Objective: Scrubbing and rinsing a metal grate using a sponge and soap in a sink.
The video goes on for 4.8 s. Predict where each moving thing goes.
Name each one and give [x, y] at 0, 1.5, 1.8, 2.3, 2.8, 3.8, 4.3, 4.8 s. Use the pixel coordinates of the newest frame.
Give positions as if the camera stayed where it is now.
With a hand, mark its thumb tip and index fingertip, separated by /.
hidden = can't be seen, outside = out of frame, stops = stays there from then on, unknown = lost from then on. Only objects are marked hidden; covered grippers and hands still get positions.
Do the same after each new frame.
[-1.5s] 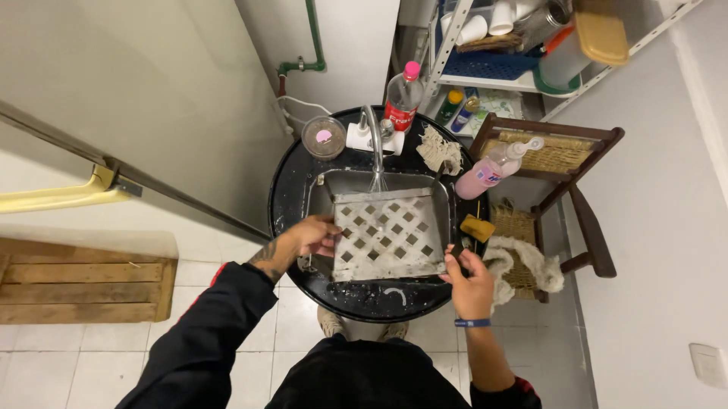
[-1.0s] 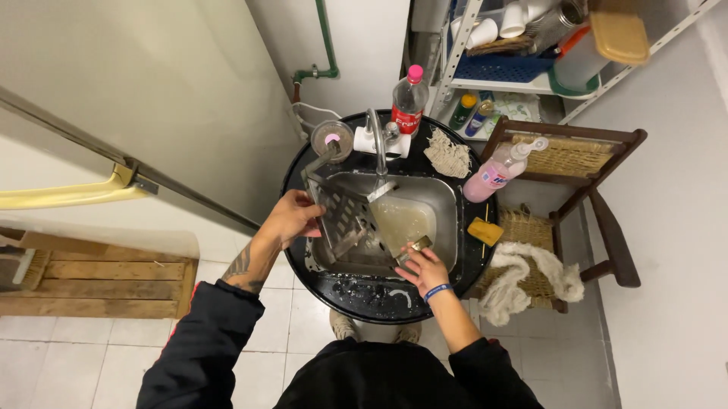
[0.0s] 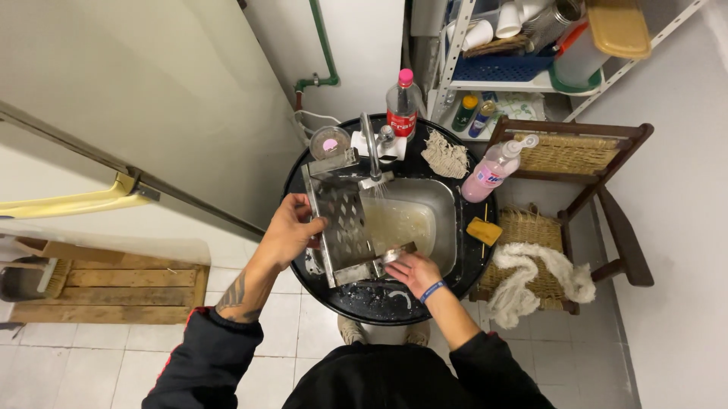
perforated metal grate with legs: [344, 224] [344, 229] [363, 234] [394, 225] [392, 224] [329, 228] [317, 196] [288, 182]
left hand: [328, 222]/[315, 206] [328, 264]/[319, 256] [338, 272]/[331, 268] [363, 255]/[363, 250] [321, 240]/[321, 232] [318, 260]/[326, 262] [320, 238]/[322, 232] [297, 241]/[300, 234]
right hand: [403, 252]/[404, 252] [410, 179]/[405, 178] [420, 201]/[427, 199] [439, 217]/[447, 206] [435, 198]/[439, 188] [439, 203]/[434, 197] [454, 222]/[448, 214] [389, 152]/[385, 148]

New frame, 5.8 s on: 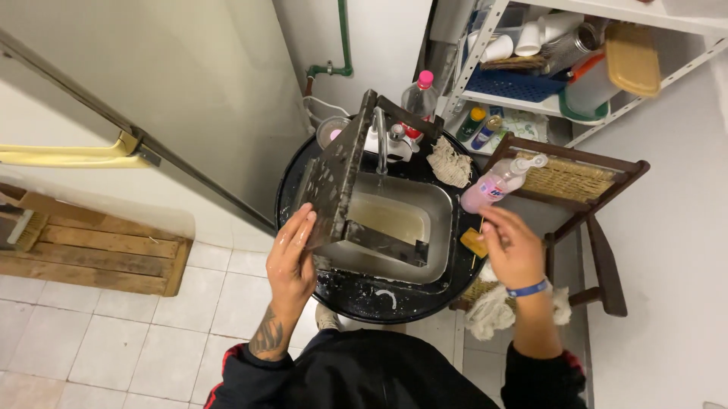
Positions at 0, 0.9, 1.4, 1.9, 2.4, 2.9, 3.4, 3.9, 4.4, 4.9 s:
perforated metal grate with legs: [338, 182] [381, 215] [386, 220] [378, 213] [373, 212] [382, 180] [378, 189] [385, 193] [369, 207] [357, 199]
left hand: [309, 232]/[316, 214] [358, 250]/[379, 230] [332, 268]/[290, 210] [306, 219]/[303, 200] [296, 206]/[293, 182] [320, 185]/[315, 171] [321, 171]/[312, 167] [329, 184]/[323, 184] [312, 208]/[312, 208] [303, 237]/[301, 235]
right hand: [487, 227]/[479, 211] [418, 269]/[431, 221] [431, 264]/[440, 239] [413, 314]/[449, 227] [481, 292]/[449, 221] [464, 196]/[461, 163] [442, 195]/[445, 185] [444, 187]/[450, 184] [459, 171]/[463, 142] [404, 270]/[405, 239]

